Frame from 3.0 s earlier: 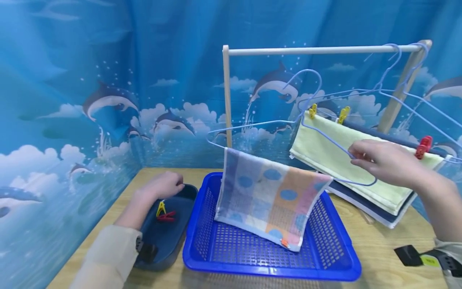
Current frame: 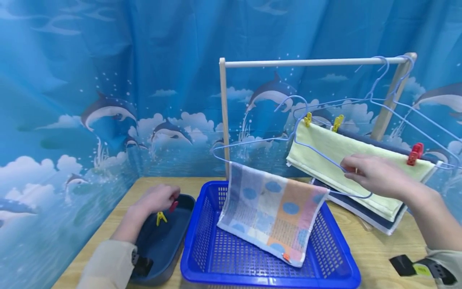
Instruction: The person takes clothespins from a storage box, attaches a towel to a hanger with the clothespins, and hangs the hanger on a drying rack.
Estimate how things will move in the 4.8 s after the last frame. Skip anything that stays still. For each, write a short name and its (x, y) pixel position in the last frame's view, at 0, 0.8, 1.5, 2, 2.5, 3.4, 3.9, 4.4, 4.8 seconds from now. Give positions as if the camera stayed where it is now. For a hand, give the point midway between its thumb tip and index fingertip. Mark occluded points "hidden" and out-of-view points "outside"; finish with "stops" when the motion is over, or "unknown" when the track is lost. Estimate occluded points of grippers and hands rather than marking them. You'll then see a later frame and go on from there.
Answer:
red clothespin: (173, 206) (177, 187) (176, 182) (184, 174) (189, 174) (204, 168) (216, 166) (235, 165) (252, 169)
left hand: (173, 200) (178, 192) (175, 183) (185, 174) (190, 174) (205, 169) (217, 167) (234, 167) (251, 171)
right hand: (345, 176) (344, 176) (344, 177) (343, 176) (340, 175) (338, 173) stops

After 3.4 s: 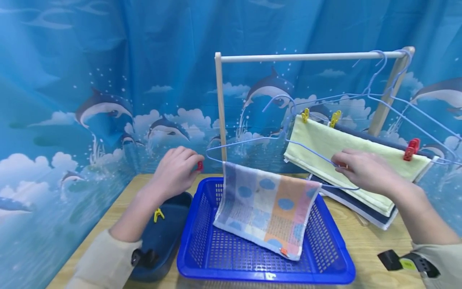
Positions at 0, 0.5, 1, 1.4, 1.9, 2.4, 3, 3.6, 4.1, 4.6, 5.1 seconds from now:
red clothespin: (200, 165) (212, 162) (231, 162) (249, 166) (267, 167) (289, 169) (306, 176) hidden hidden hidden hidden
polka-dot striped towel: (266, 209) (266, 209) (265, 209) (265, 209) (265, 209) (264, 210) (267, 212) (270, 220) stops
left hand: (201, 166) (213, 164) (230, 164) (248, 168) (265, 165) (287, 167) (309, 183) stops

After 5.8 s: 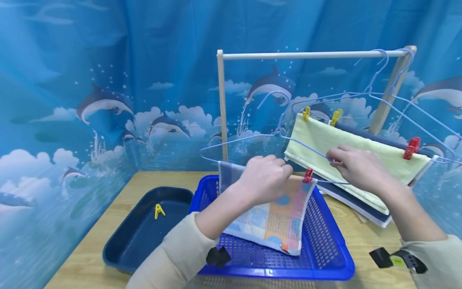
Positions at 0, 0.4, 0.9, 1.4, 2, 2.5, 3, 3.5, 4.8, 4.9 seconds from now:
yellow clothespin: (159, 211) (159, 211) (159, 211) (159, 211) (159, 211) (159, 211) (159, 214) (159, 214) (168, 186) (170, 183)
left hand: (284, 181) (246, 171) (204, 168) (176, 179) (165, 196) (164, 208) (167, 211) (165, 213) (173, 193) (176, 190)

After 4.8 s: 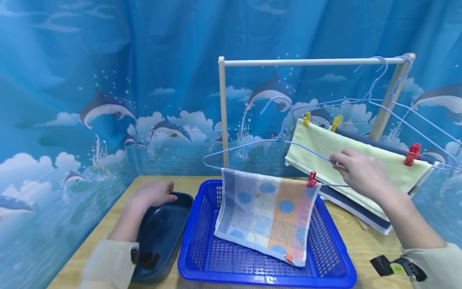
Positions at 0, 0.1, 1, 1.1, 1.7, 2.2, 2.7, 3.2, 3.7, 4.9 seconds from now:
yellow clothespin: (168, 190) (171, 187) (210, 183) (211, 183) (223, 178) (229, 176) (233, 180) (231, 179) (230, 179) hidden
light blue wire hanger: (281, 143) (281, 143) (279, 145) (279, 145) (278, 147) (277, 147) stops
left hand: (174, 197) (176, 194) (206, 191) (209, 192) (221, 189) (230, 184) (231, 177) (229, 174) (227, 173) (225, 179)

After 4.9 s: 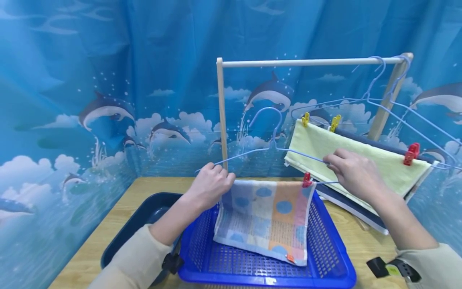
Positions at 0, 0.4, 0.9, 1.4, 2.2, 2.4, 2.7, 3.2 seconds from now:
red clothespin: (307, 180) (307, 179) (310, 179) (322, 173) (359, 162) (372, 162) (389, 161) (415, 159)
yellow clothespin: hidden hidden hidden (231, 163) (262, 141) (271, 137) (283, 135) (304, 126)
light blue wire hanger: (273, 150) (274, 148) (275, 145) (286, 135) (326, 114) (340, 112) (359, 109) (381, 106)
polka-dot striped towel: (263, 218) (264, 218) (266, 219) (275, 214) (302, 195) (312, 193) (324, 193) (344, 192)
left hand: (224, 180) (220, 181) (221, 177) (226, 165) (226, 158) stops
right hand: (325, 166) (325, 165) (330, 164) (346, 157) (392, 148) (408, 147) (432, 144) outside

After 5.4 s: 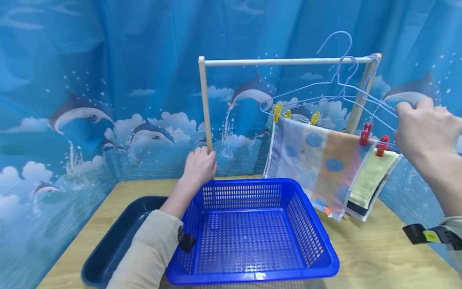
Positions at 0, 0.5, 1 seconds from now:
red clothespin: (365, 134) (349, 134) hidden
light blue wire hanger: (337, 87) (322, 89) hidden
polka-dot striped towel: (316, 165) (307, 161) hidden
right hand: (406, 122) (382, 122) unknown

